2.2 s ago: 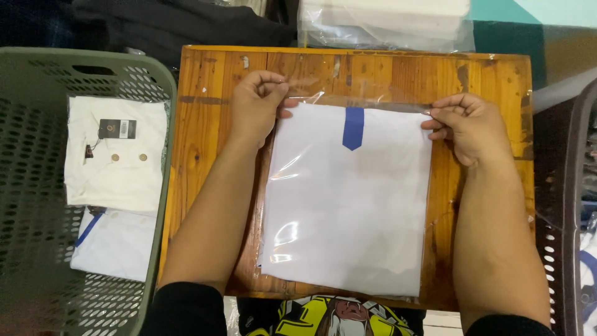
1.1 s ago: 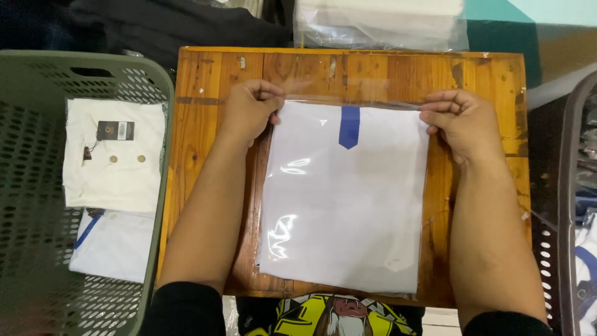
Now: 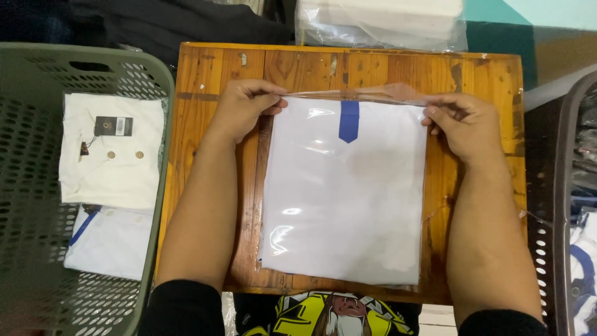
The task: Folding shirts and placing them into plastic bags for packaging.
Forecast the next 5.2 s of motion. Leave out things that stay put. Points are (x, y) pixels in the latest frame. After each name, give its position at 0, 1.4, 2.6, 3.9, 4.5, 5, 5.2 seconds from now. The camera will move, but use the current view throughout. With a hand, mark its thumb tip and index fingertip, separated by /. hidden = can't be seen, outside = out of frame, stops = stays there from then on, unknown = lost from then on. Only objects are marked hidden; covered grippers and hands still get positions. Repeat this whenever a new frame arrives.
left hand: (279, 97)/(285, 92) (273, 113)/(282, 109) (280, 120)/(280, 117) (319, 120)/(324, 108) (348, 141)/(351, 122) (300, 113)/(304, 109) (285, 115)/(289, 107)
right hand: (427, 110)/(425, 102) (427, 132)/(423, 122) (422, 134)/(430, 126) (407, 141)/(406, 130) (386, 152)/(411, 106) (402, 136)/(409, 108) (413, 117)/(406, 109)

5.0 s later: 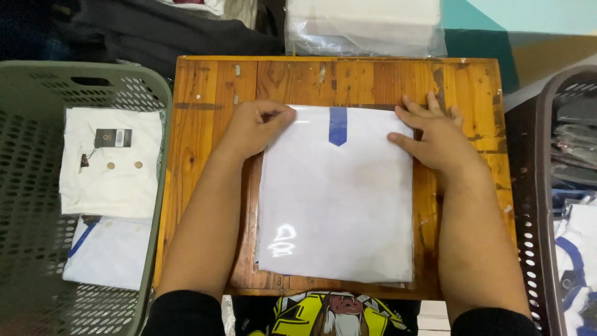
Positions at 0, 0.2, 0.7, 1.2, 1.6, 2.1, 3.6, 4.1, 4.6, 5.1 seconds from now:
bagged white shirt with blue collar: (337, 193) (337, 193) (339, 192) (335, 189) (336, 159) (361, 155) (412, 188) (304, 183) (186, 210) (73, 250)
left hand: (292, 117)/(295, 113) (277, 120)/(281, 111) (269, 118)/(279, 106) (278, 107)/(283, 103) (312, 176)/(315, 181) (391, 265)/(392, 268) (341, 208)/(354, 202) (211, 209)/(197, 184) (79, 230)/(84, 199) outside
right hand: (389, 137)/(396, 109) (400, 119)/(393, 111) (433, 105)/(429, 87) (344, 220)/(352, 219) (326, 196)/(326, 186) (438, 95)/(375, 98) (467, 160)/(467, 103) (358, 168)/(386, 177) (257, 190)/(263, 177) (111, 244)/(108, 220)

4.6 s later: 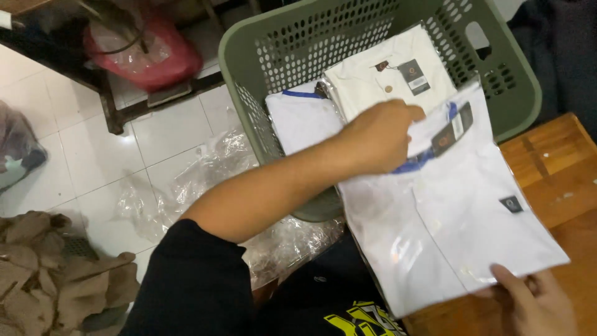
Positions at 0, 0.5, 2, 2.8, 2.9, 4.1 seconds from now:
bagged white shirt with blue collar: (448, 210) (333, 116) (322, 123) (326, 128) (325, 131) (320, 129)
left hand: (408, 141)/(423, 123) (293, 46)/(308, 44) (357, 115)/(337, 89) (365, 148)/(336, 97) (362, 155)/(337, 102) (360, 131)/(351, 126)
right hand: (495, 263)/(503, 258) (369, 153)/(379, 134) (348, 171)/(361, 156) (346, 177)/(359, 163) (346, 177)/(359, 163) (346, 174)/(356, 157)

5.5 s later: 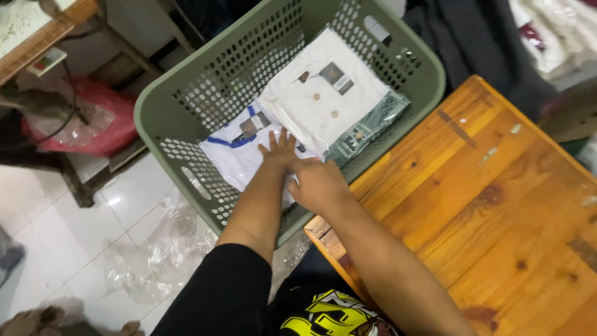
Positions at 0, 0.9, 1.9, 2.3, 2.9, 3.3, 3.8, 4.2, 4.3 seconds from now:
bagged white shirt with blue collar: (257, 154) hidden hidden hidden (280, 164) stops
white shirt with blue chest panel: hidden outside outside outside outside (581, 316) (589, 307) (574, 300) (582, 302)
clear plastic bag with white sticker: hidden outside outside outside outside outside outside (573, 297) (593, 308)
left hand: (311, 162)/(293, 133) outside outside outside (554, 314)/(553, 287) (531, 249)/(524, 240) (549, 275)/(576, 229) (529, 303)/(533, 254) (524, 293)/(541, 247)
right hand: (291, 180)/(295, 170) outside outside outside outside/(592, 317) outside outside outside outside

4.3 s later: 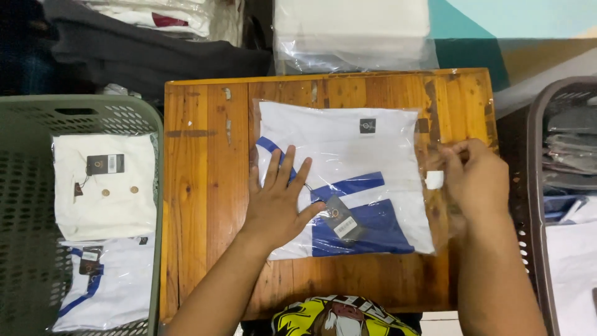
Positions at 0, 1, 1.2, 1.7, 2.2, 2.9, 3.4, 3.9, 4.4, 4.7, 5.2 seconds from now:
white shirt with blue chest panel: (340, 182) (337, 182) (337, 182) (339, 178) (388, 170) (390, 177) stops
clear plastic bag with white sticker: (345, 180) (340, 181) (341, 181) (334, 179) (278, 190) outside (243, 260) (255, 176) (232, 223) (267, 256) (289, 246)
left hand: (323, 202)/(308, 158) (329, 204)/(314, 164) (329, 203)/(314, 164) (269, 176)/(253, 154) (220, 171)/(216, 156) (167, 271)/(195, 233) (134, 318)/(130, 215) (209, 232)/(215, 218) (132, 284)/(64, 231) (164, 271)/(162, 242) (222, 256)/(199, 218)
right hand: (449, 150)/(452, 155) (431, 151)/(432, 139) (416, 173)/(416, 164) (397, 177)/(412, 172) (449, 167)/(465, 156) (300, 162)/(302, 87) (304, 135)/(322, 134) (343, 125)/(349, 120) (398, 153)/(422, 112) (409, 168)/(403, 158) (394, 187)/(388, 170)

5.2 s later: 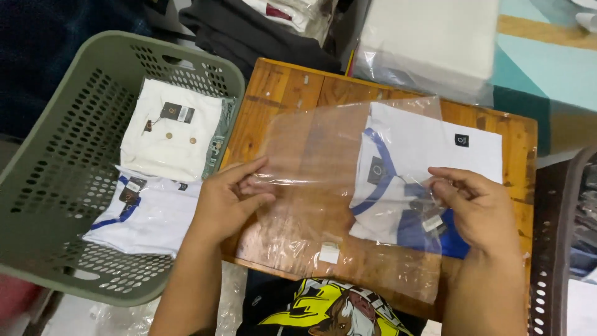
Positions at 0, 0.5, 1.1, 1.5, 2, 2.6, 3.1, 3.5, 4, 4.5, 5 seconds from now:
clear plastic bag with white sticker: (347, 191) (338, 201) (342, 214) (347, 188) (348, 187) (360, 177) (375, 214) (356, 205) (301, 219) (189, 269) (207, 320)
left hand: (272, 199)/(266, 160) (267, 189)/(263, 159) (249, 175)/(254, 180) (268, 185)/(265, 183) (333, 175)/(330, 171) (336, 173)/(334, 155) (318, 174)/(332, 174) (324, 188)/(334, 174) (276, 210)/(281, 195) (134, 313)/(123, 266) (183, 325)/(186, 319)
right hand: (435, 186)/(433, 171) (430, 214)/(419, 184) (435, 169)/(438, 151) (422, 189)/(433, 155) (500, 160)/(460, 108) (373, 186)/(382, 161) (404, 189)/(402, 187) (400, 199)/(388, 177) (283, 282)/(287, 228) (247, 269)/(221, 242) (215, 303)/(202, 265)

